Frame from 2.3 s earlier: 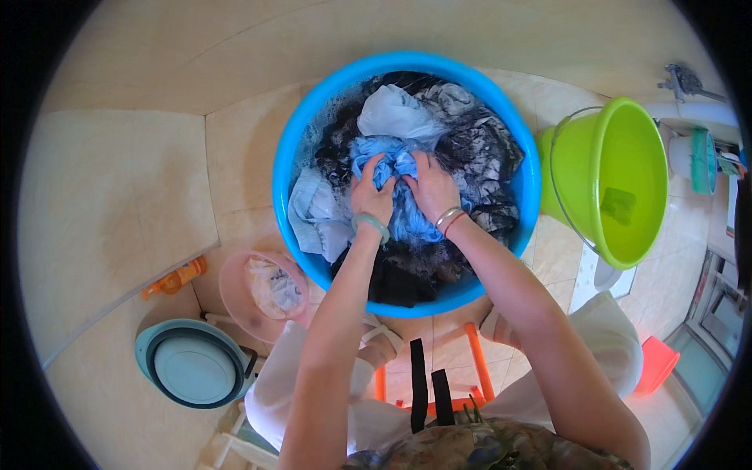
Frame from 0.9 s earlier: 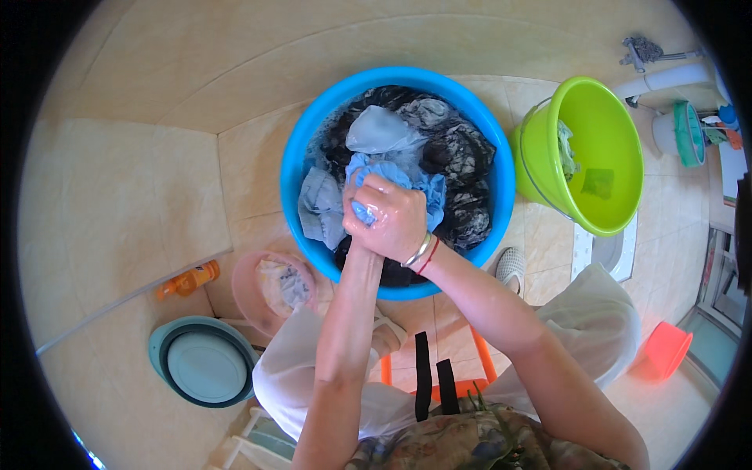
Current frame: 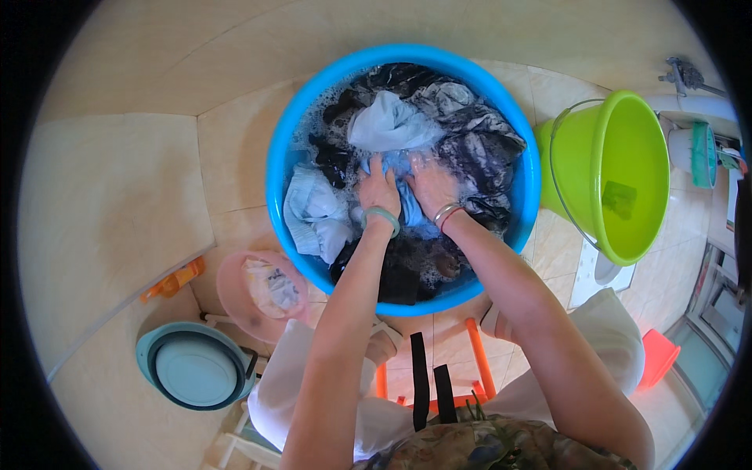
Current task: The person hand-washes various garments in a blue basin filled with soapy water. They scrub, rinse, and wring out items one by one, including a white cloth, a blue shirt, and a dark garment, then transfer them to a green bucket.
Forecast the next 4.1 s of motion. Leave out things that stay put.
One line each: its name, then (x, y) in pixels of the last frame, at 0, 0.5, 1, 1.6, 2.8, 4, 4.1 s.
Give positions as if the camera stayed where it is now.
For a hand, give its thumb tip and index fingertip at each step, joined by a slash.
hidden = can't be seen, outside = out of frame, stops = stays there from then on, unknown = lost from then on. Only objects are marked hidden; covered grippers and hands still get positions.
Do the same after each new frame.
blue shirt: (401, 182) (418, 192) (413, 217) (448, 234) (477, 254) outside hidden
left hand: (391, 171)/(379, 155) (401, 176)/(391, 167) (379, 181)/(405, 176) (360, 188)/(385, 181) (406, 261)/(390, 164) unknown
right hand: (406, 179)/(412, 158) (416, 157)/(423, 139) (363, 297)/(369, 285) (360, 228)/(372, 229) (541, 348)/(562, 277) unknown

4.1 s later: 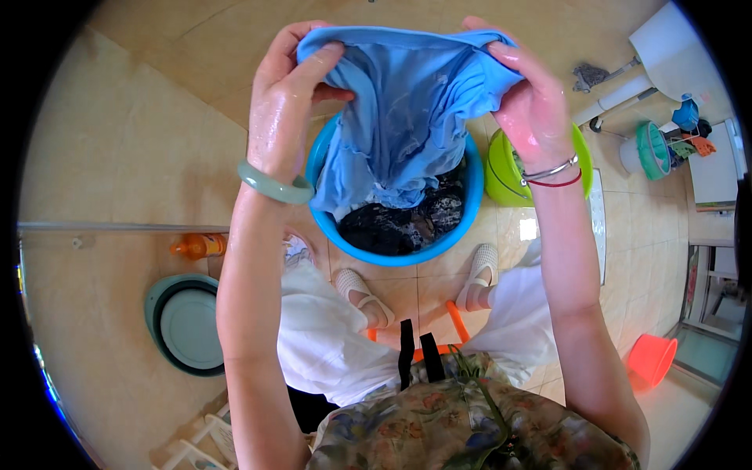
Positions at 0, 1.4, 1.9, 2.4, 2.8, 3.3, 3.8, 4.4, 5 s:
blue shirt: (399, 106) hidden (402, 179) (407, 140) (414, 117) (425, 206) (429, 179) (406, 181) (411, 191)
left hand: (346, 52)/(344, 30) (398, 205)/(396, 193) (386, 189)/(390, 174) (412, 83)/(410, 79) (373, 88)/(359, 78) (386, 175)/(410, 172) (407, 211)/(419, 206) (389, 183)/(407, 168) (380, 199)/(412, 187)
right hand: (496, 47)/(468, 25) (415, 224)/(413, 219) (417, 190)/(414, 171) (406, 118)/(419, 85) (433, 70)/(438, 48) (460, 229)/(450, 209) (415, 112)/(418, 100) (441, 182)/(427, 182) (409, 147)/(396, 162)

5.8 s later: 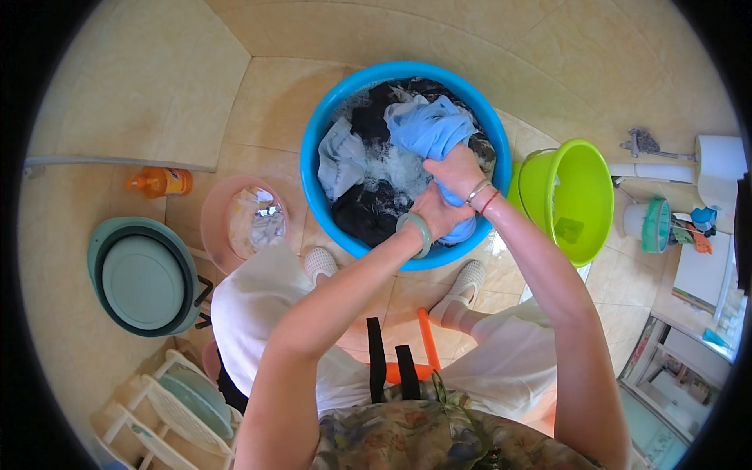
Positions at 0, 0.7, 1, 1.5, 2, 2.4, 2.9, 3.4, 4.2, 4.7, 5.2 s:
blue shirt: (437, 147) (437, 184) (452, 212) (459, 222) (457, 235) (451, 247) (450, 243) (433, 223) (483, 192) (600, 192) (561, 221)
left hand: (478, 208)/(446, 180) (432, 161)/(461, 171) (440, 172)/(470, 193) (465, 182)/(445, 170) (455, 179)/(483, 191) (452, 180)/(463, 192) (451, 183)/(437, 165) (417, 168)/(430, 165) (406, 159)/(435, 163) (564, 164)/(576, 171) (578, 210)/(564, 194)
right hand: (425, 161)/(432, 144) (437, 206)/(451, 175) (500, 159)/(479, 142) (466, 160)/(461, 142) (518, 166)/(468, 140) (452, 170)/(446, 146) (441, 148)/(437, 164) (457, 146)/(437, 147) (539, 204)/(537, 168) (639, 209)/(638, 195) (574, 218)/(580, 214)

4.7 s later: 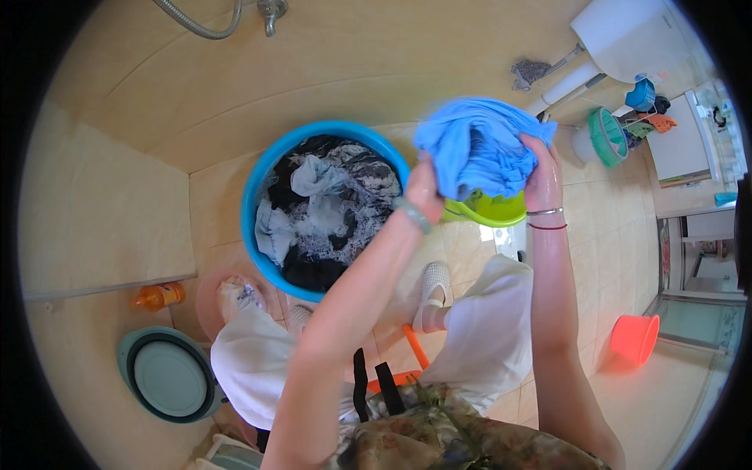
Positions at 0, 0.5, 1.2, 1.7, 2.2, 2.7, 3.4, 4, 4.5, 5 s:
blue shirt: (482, 147) (483, 190) (448, 172) stops
white shirt with colorful print: hidden (320, 211) (323, 211) (326, 224) (365, 157) (326, 211) (341, 214) (313, 211) (326, 225) (324, 225)
left hand: (429, 145)/(451, 142) (477, 174)/(466, 167) (331, 247)/(326, 230) (324, 249)/(313, 238) (349, 225)/(321, 191) (327, 235)/(295, 226) (338, 220)/(333, 211) (297, 209)/(312, 200) (316, 222)/(327, 218) (327, 231)/(316, 220)
right hand: (525, 137)/(523, 125) (500, 180)/(506, 173) (327, 223)/(333, 199) (345, 221)/(345, 223) (398, 100)/(371, 88) (349, 207)/(352, 188) (344, 216)/(340, 206) (287, 264)/(292, 249) (318, 205)/(326, 207) (341, 238)/(344, 224)

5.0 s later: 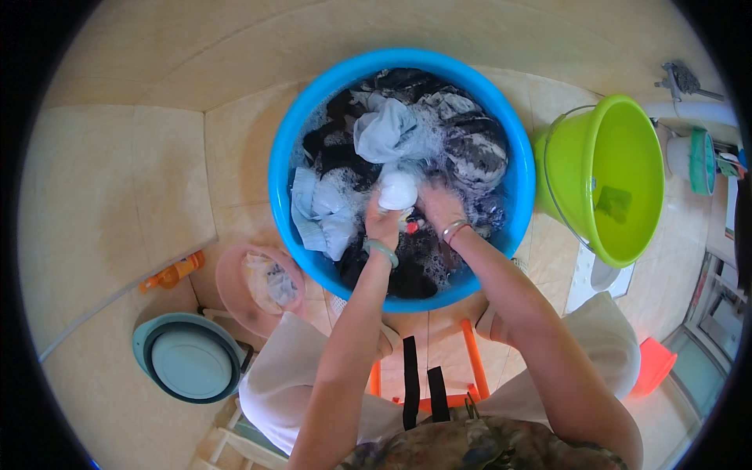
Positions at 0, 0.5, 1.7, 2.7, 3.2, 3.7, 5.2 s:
white shirt with colorful print: (399, 195) (403, 207) (406, 192) (435, 241) (439, 242) (435, 253) (438, 221)
left hand: (403, 201)/(387, 182) (382, 177)/(411, 182) (398, 193)/(385, 181) (391, 202)/(423, 181) (365, 214)/(424, 196) (453, 249)/(432, 241) (446, 263)/(461, 263)
right hand: (416, 208)/(423, 188) (377, 266)/(381, 260) (425, 194)/(429, 179) (457, 210)/(471, 198) (450, 213)/(464, 197) (465, 193)/(432, 185) (399, 174)/(399, 189)

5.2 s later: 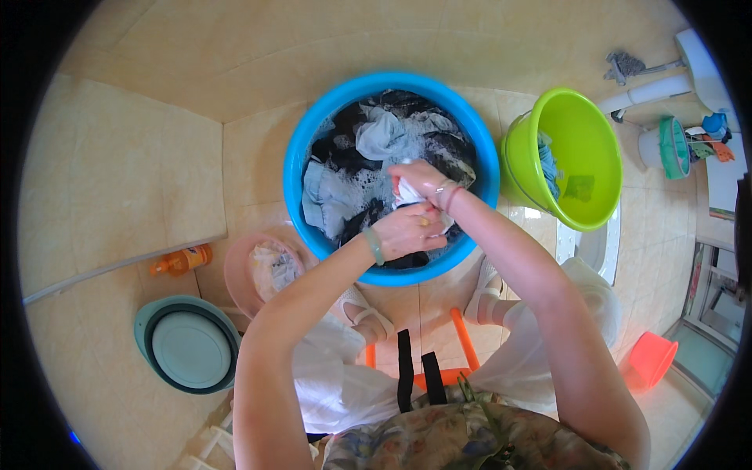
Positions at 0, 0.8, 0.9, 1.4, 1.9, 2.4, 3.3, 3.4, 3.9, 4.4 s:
white shirt with colorful print: (417, 197) (453, 162) (489, 159) (579, 165) (551, 149) stops
brown and white garment: hidden hidden hidden (428, 230) (428, 230) (428, 230) (443, 224) (435, 224) (512, 207) (385, 188)
left hand: (426, 237)/(439, 233) (413, 145)/(438, 139) (454, 139)/(473, 132) (581, 137)/(563, 126) (487, 131)/(490, 115) (373, 191)/(381, 165) (377, 222)/(396, 197) (373, 227)/(388, 200) (432, 223)/(425, 183) (381, 202)/(359, 180)
right hand: (387, 169)/(387, 183) (482, 142)/(466, 139) (526, 140)/(506, 139) (586, 171)/(580, 163) (554, 143)/(561, 131) (429, 194)/(426, 165) (436, 227)/(442, 224) (435, 216)/(444, 219) (618, 193)/(599, 142) (405, 200)/(402, 174)

